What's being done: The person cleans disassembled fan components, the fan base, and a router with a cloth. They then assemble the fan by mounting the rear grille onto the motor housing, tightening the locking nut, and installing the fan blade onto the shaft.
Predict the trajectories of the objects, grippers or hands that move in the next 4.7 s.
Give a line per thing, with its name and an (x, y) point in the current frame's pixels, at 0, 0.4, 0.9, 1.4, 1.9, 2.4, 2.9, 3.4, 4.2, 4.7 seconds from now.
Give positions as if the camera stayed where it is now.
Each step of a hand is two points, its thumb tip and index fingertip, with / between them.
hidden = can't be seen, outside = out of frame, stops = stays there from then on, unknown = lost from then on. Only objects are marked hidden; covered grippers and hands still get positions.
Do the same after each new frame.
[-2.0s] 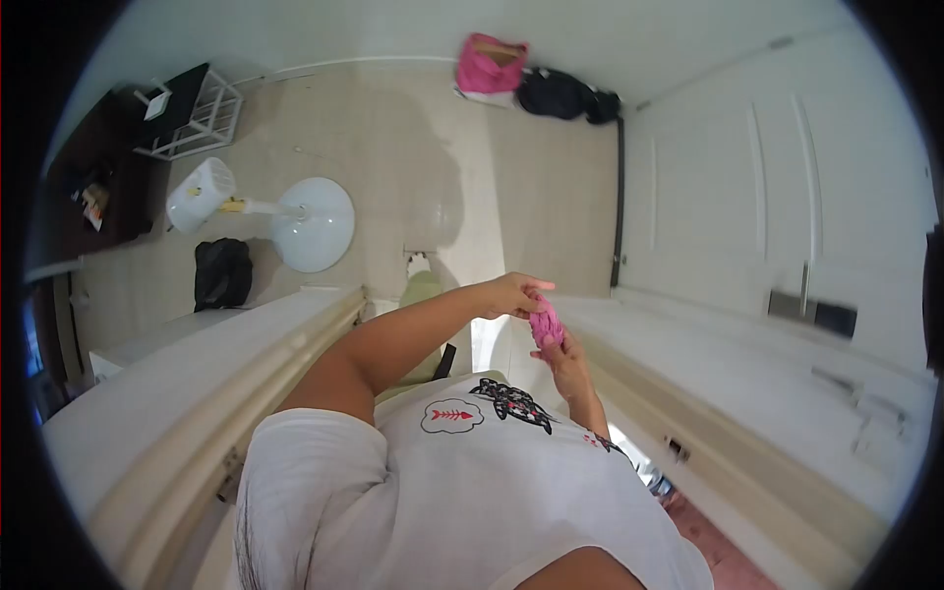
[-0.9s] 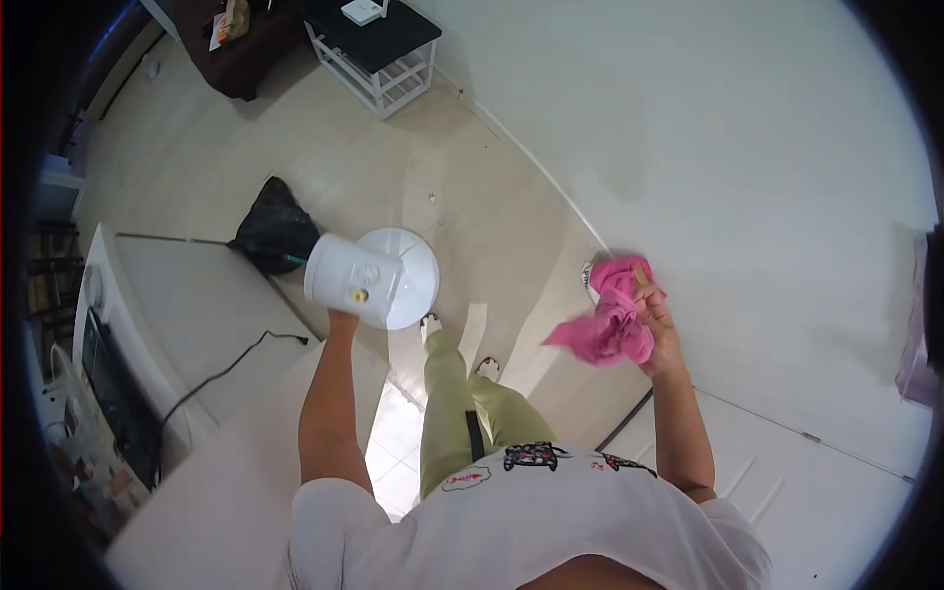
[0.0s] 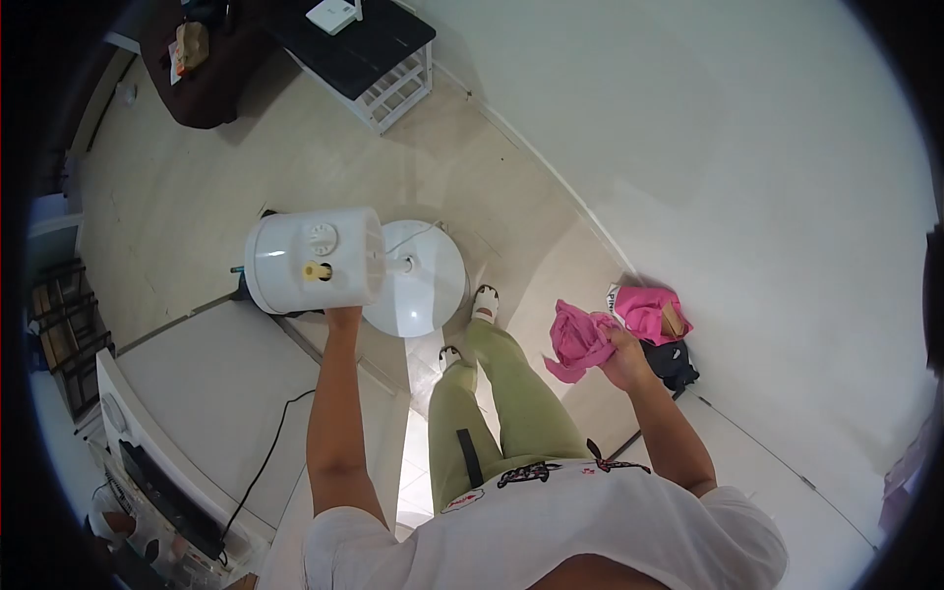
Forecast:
pink cloth: (580, 341) (584, 315) (489, 314) (369, 86) (319, 90) (361, 100) (319, 68) (346, 74) (419, 76) (373, 141)
white fan stand with motor: (347, 265) (330, 188) (342, 141) (389, 143) (338, 88) stops
left hand: (361, 267)/(347, 250) (339, 193)/(323, 169) (346, 135)/(333, 123) (362, 160)/(356, 132) (333, 130)/(308, 55) (331, 135)/(307, 45) (329, 137)/(312, 47) (334, 133)/(309, 47) (340, 126)/(300, 52) (364, 136)/(357, 120)
right hand: (602, 325)/(591, 312) (604, 312)/(595, 287) (509, 308)/(511, 286) (382, 103)/(386, 61) (294, 126)/(301, 78) (336, 128)/(343, 82) (354, 71)/(330, 56) (335, 98)/(330, 72) (424, 70)/(408, 71) (374, 138)/(385, 109)

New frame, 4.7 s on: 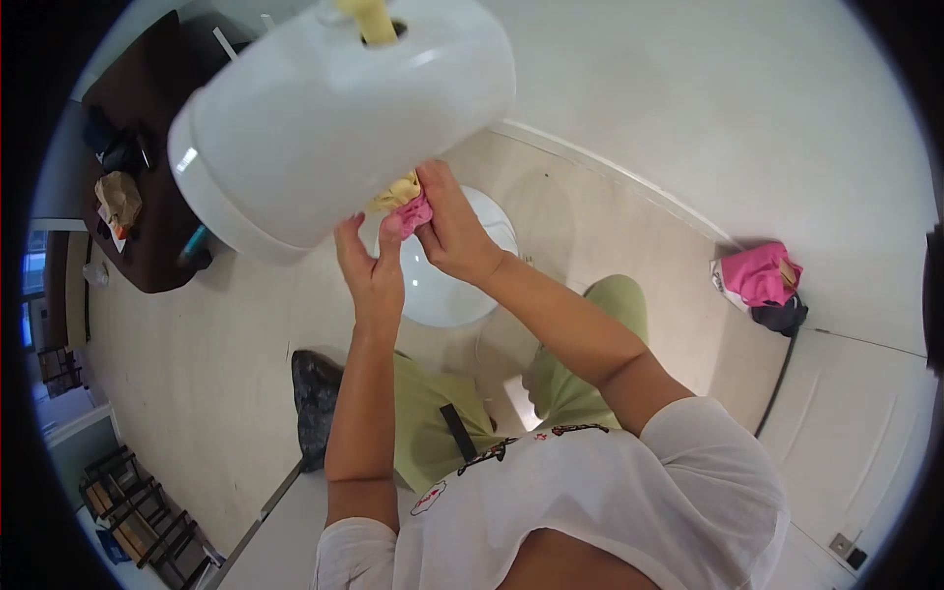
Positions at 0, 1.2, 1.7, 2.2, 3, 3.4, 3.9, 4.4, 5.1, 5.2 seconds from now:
pink cloth: (413, 214) (631, 221) (740, 175) outside (549, 231) (527, 298) (445, 314) (399, 224) (448, 206) (421, 207)
white fan stand with motor: (383, 177) (383, 177) (383, 177) (383, 177) (383, 177) (383, 177) (383, 177) (424, 209) (431, 201) (432, 201)
left hand: (394, 211)/(366, 188) (215, 281)/(198, 248) (378, 316)/(342, 260) (603, 308)/(503, 162) (453, 309)/(444, 290) (516, 308)/(506, 282) (438, 332)/(425, 308) (442, 233)/(410, 192) (442, 227)/(424, 184) (441, 227)/(423, 184)
right hand: (412, 207)/(409, 149) (628, 215)/(624, 210) (755, 177)/(743, 152) unknown

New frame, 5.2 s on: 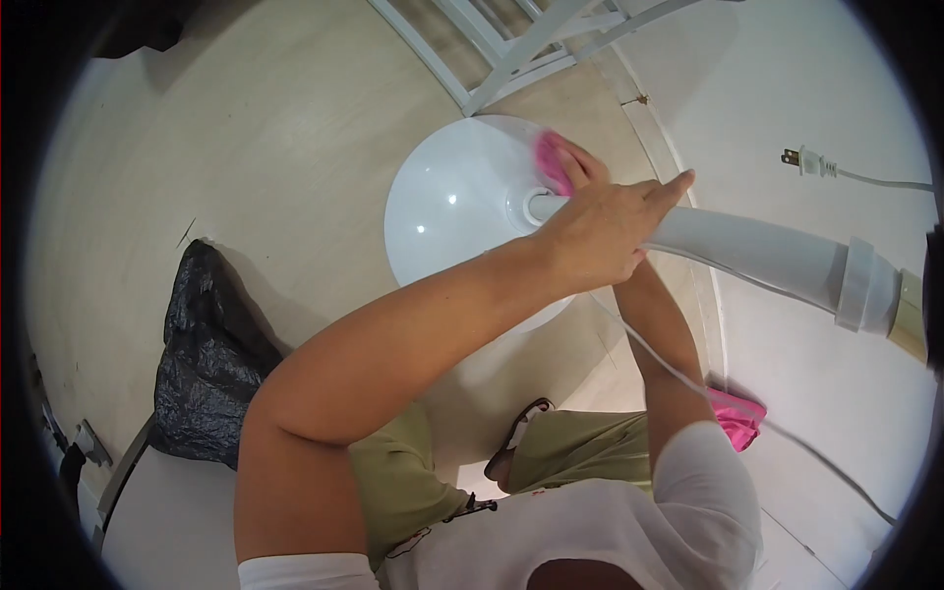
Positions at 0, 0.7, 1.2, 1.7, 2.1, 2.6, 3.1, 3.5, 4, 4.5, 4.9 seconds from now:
pink cloth: (552, 161) (552, 301) (542, 319) (392, 270) (639, 374) (651, 84) (639, 60) (700, 224) (698, 266) (706, 277) (744, 287)
white fan stand with motor: (767, 255) (782, 262) (774, 260) (819, 286) (881, 316) hidden hidden hidden hidden hidden hidden
black padded bench with white frame: (524, 37) (524, 37) (524, 37) (524, 37) (524, 37) (524, 37) outside outside outside outside (539, 22)
left hand: (637, 244)/(682, 167) (636, 247)/(687, 168) (630, 245)/(674, 159) (648, 259)/(691, 173) (777, 313)/(830, 184) (364, 100)/outside unknown
right hand: (562, 149)/(550, 130) (566, 246)/(585, 227) (486, 286)/(508, 250) (427, 312)/(413, 283) (631, 338)/(633, 336) (731, 17)/(682, 28) outside (774, 139)/(738, 121) (771, 175)/(727, 167) (770, 183)/(717, 187) (744, 195)/(711, 213)

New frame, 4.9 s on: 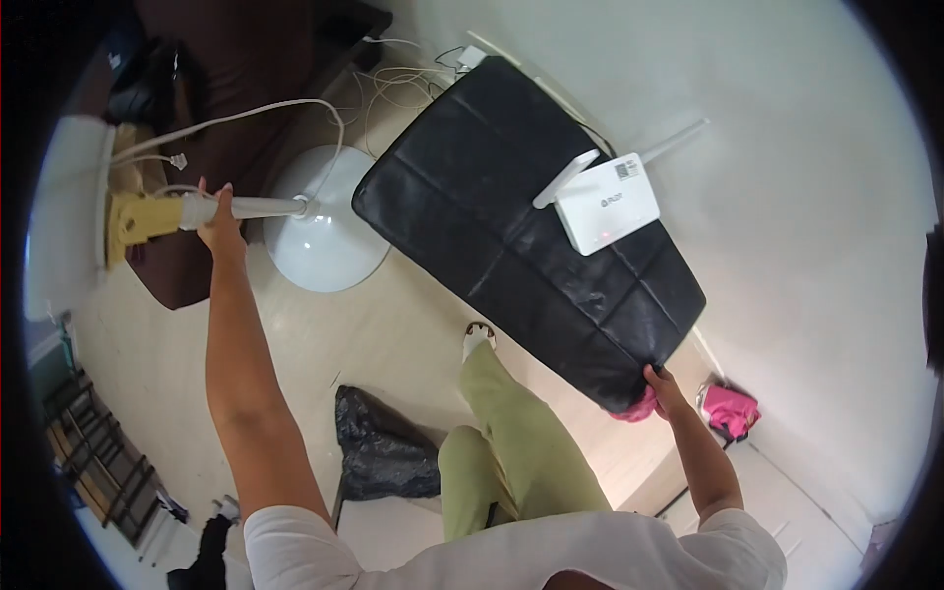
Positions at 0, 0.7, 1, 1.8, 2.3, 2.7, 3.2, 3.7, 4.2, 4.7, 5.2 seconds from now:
pink cloth: (639, 407) (673, 276) (624, 289) (616, 378) (613, 377) (614, 387) (614, 388) (615, 390) (602, 337) (570, 304) (466, 152)
white fan stand with motor: (192, 212) (182, 190) (182, 190) (185, 262) (109, 329) stops
black padded bench with white frame: (531, 236) (572, 236) (572, 236) (511, 241) (503, 235) (511, 246) (503, 254) (511, 222) (471, 183) (453, 142) (446, 131)
white router: (606, 202) (593, 202) (530, 176) (530, 176) (530, 176) (530, 176) (530, 176) (530, 176) (530, 176) (530, 176) (423, 65)
left hand: (233, 182)/(207, 177) (535, 218)/(523, 191) (435, 154)/(457, 109) (213, 274)/(230, 248) (344, 134)/(340, 128) (453, 65)/(447, 63) (479, 58)/(468, 62) (426, 77)/(413, 111) (348, 64)/(331, 101) (348, 12)/(327, 48) (375, 61)/(369, 45)
right hand: (645, 362)/(636, 358) (633, 206)/(652, 190) (605, 230)/(619, 223) (638, 344)/(635, 340) (634, 345)/(632, 340) (636, 354)/(634, 348) (638, 354)/(636, 345) (639, 355)/(637, 348) (623, 300)/(621, 296) (596, 266)/(596, 263) (488, 98)/(507, 94)

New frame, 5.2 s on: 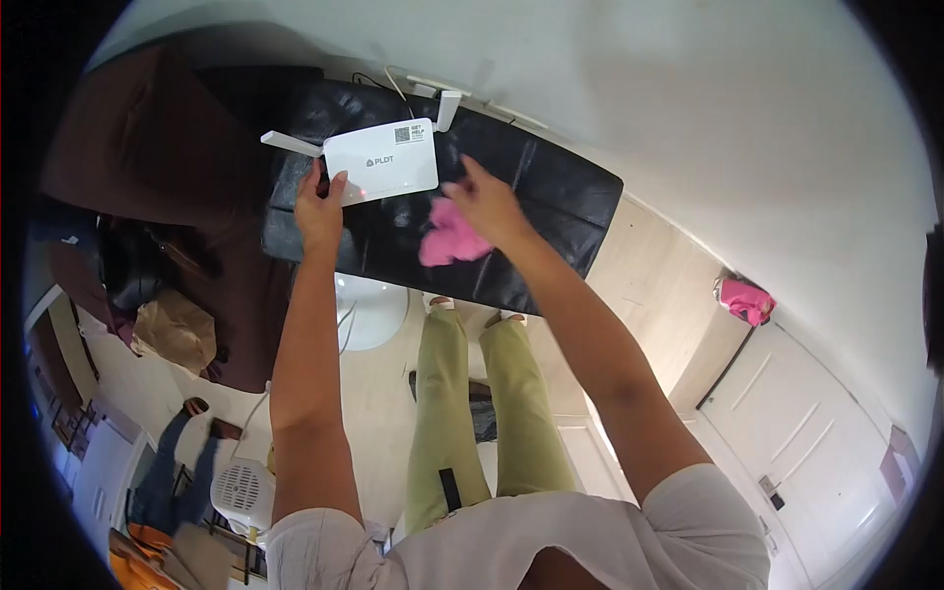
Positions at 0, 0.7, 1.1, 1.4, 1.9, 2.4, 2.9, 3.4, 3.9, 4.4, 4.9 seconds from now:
pink cloth: (451, 236) (464, 269) (494, 346) (486, 451) outside (209, 509) (176, 468) (176, 569) outside outside outside
white fan stand with motor: (251, 479) (251, 479) (251, 479) (251, 479) (251, 479) (261, 458) (281, 424) stops
white router: (381, 161) (450, 196) (442, 200) stops
left hand: (337, 171)/(321, 154) (410, 187)/(401, 164) (390, 338)/(380, 326) (363, 494)/(371, 485) (254, 549)/(280, 521) (236, 529)/(232, 493) (273, 546)/(293, 513) (333, 577)/(336, 563) outside outside outside
right hand: (450, 184)/(464, 159) (475, 226)/(488, 210) (503, 317)/(493, 323) (468, 428)/(468, 421) outside (205, 516)/(188, 491) (132, 461)/(152, 453) (159, 574)/(164, 561) outside outside outside

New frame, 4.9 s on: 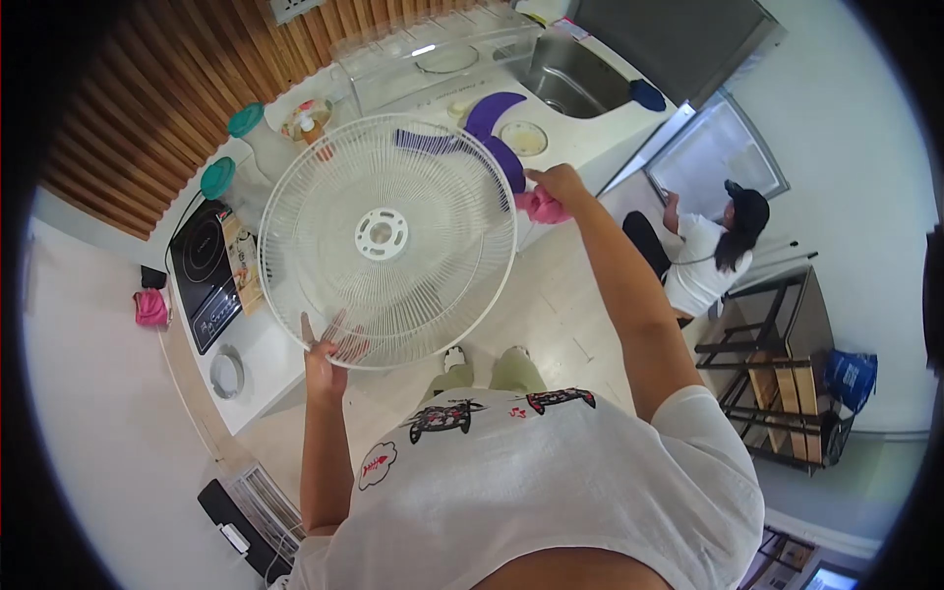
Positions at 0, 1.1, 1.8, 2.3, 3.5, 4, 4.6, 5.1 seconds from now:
pink cloth: (541, 204) (533, 222) (516, 119) (492, 145) (549, 164) (542, 116) (407, 193) (360, 279)
white fan grille: (385, 239) (396, 221) (386, 232) (392, 225) (401, 230) (418, 263) (381, 321) (368, 374)
purple fan blade: (472, 140) (414, 202) (401, 207) (398, 210) (398, 207) (404, 234) (366, 306) (367, 382)
white locking nut: hidden (489, 95) (478, 93) (384, 300) (377, 307) (414, 352) (423, 384) (418, 416)
small cream blade cap: (459, 109) (459, 109) (459, 109) (446, 113) (365, 172) (348, 203) (318, 317) (314, 381)
round cream grille cover: (522, 139) (522, 139) (522, 139) (522, 139) (522, 139) (509, 102) (385, 265) (408, 350)
left hand: (333, 344)/(308, 307) (391, 334)/(348, 331) (388, 336)/(350, 335) (391, 335)/(353, 331) (407, 333)/(369, 320) (461, 375)/(411, 375) (464, 372)/(436, 408) (454, 398)/(434, 425)
right hand: (527, 172)/(537, 182) (499, 194)/(502, 196) (484, 103)/(484, 95) (463, 123)/(453, 105) (531, 153)/(530, 146) (525, 118)/(506, 87) (376, 191)/(360, 197) (339, 295)/(337, 300)

